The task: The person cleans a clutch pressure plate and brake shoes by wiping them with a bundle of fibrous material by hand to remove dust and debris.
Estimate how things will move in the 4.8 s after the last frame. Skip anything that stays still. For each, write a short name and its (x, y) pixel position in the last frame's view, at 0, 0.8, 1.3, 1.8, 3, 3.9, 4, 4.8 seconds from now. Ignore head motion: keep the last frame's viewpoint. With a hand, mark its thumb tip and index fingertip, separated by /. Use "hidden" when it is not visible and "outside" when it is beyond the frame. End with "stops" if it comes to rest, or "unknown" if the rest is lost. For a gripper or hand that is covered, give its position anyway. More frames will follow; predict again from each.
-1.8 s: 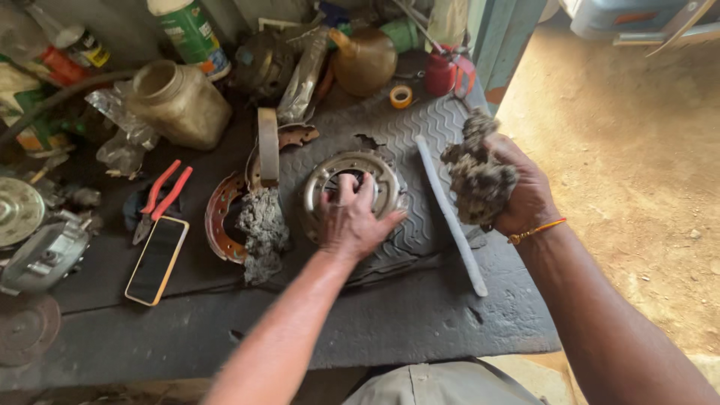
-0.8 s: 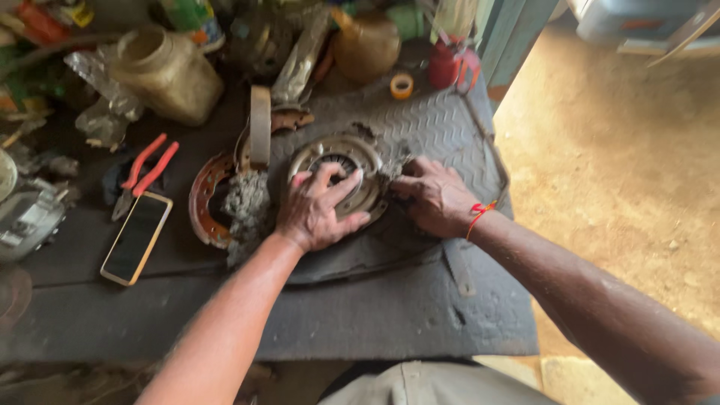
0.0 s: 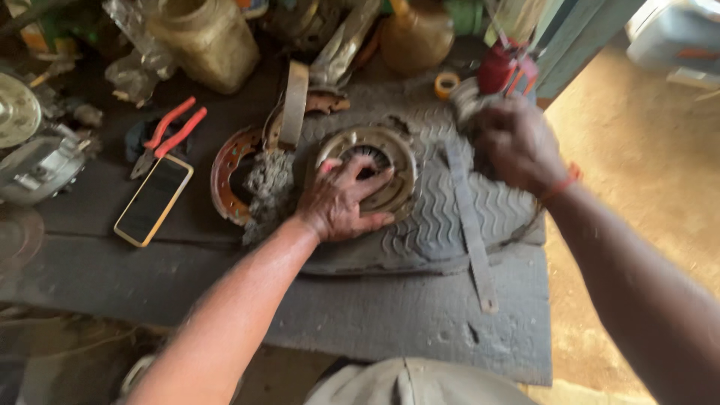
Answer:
grey fibrous wiping bundle: (475, 113) (416, 221) (421, 130) (428, 167) (521, 249) (406, 149) (409, 155) (446, 144)
round metal clutch pressure plate: (366, 171) (366, 175) (370, 169) (371, 167) (360, 188) stops
left hand: (387, 225)/(389, 176) (361, 198)/(358, 150) (392, 176)/(372, 135) (392, 181)/(377, 138) (371, 212)/(359, 165) (381, 198)/(354, 159) (380, 196)/(353, 158) (369, 191)/(352, 160)
right hand: (460, 159)/(446, 146) (435, 233)/(426, 225) (415, 152)/(408, 143) (427, 196)/(422, 186) (540, 205)/(516, 194) (417, 169)/(400, 154) (424, 184)/(407, 163) (448, 140)/(436, 128)

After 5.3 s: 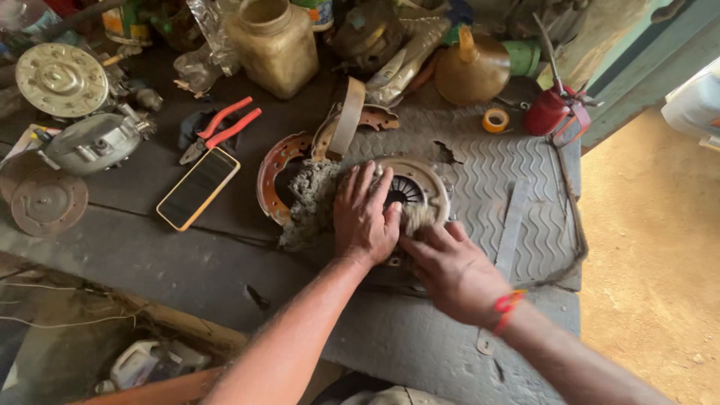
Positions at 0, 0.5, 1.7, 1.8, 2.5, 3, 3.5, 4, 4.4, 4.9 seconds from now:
grey fibrous wiping bundle: (419, 220) (412, 141) (452, 207) (494, 186) (373, 203) (407, 178) (410, 203) (417, 181) (388, 188) (450, 215)
left hand: (394, 206)/(384, 168) (383, 264)/(348, 171) (386, 258)/(345, 165) (388, 257)/(346, 165) (386, 264)/(347, 166) (389, 261)/(349, 165) stops
right hand: (420, 261)/(409, 229) (397, 175)/(404, 139) (462, 220)/(459, 216) (487, 193)/(486, 186) (389, 225)/(373, 205) (418, 179)/(419, 180) (431, 210)/(410, 206) (418, 203)/(421, 192) (390, 185)/(394, 181) (466, 212)/(467, 189)

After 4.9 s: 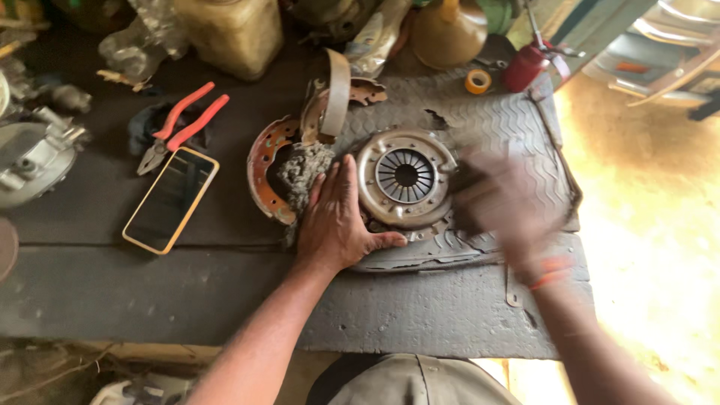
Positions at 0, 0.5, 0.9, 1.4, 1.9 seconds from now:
grey fibrous wiping bundle: (467, 194) (433, 196) (467, 202) (433, 138) (365, 128)
right hand: (487, 189)/(478, 166) (448, 231)/(433, 203) (462, 224)/(455, 199) (437, 133)/(438, 131) (372, 158)/(371, 139)

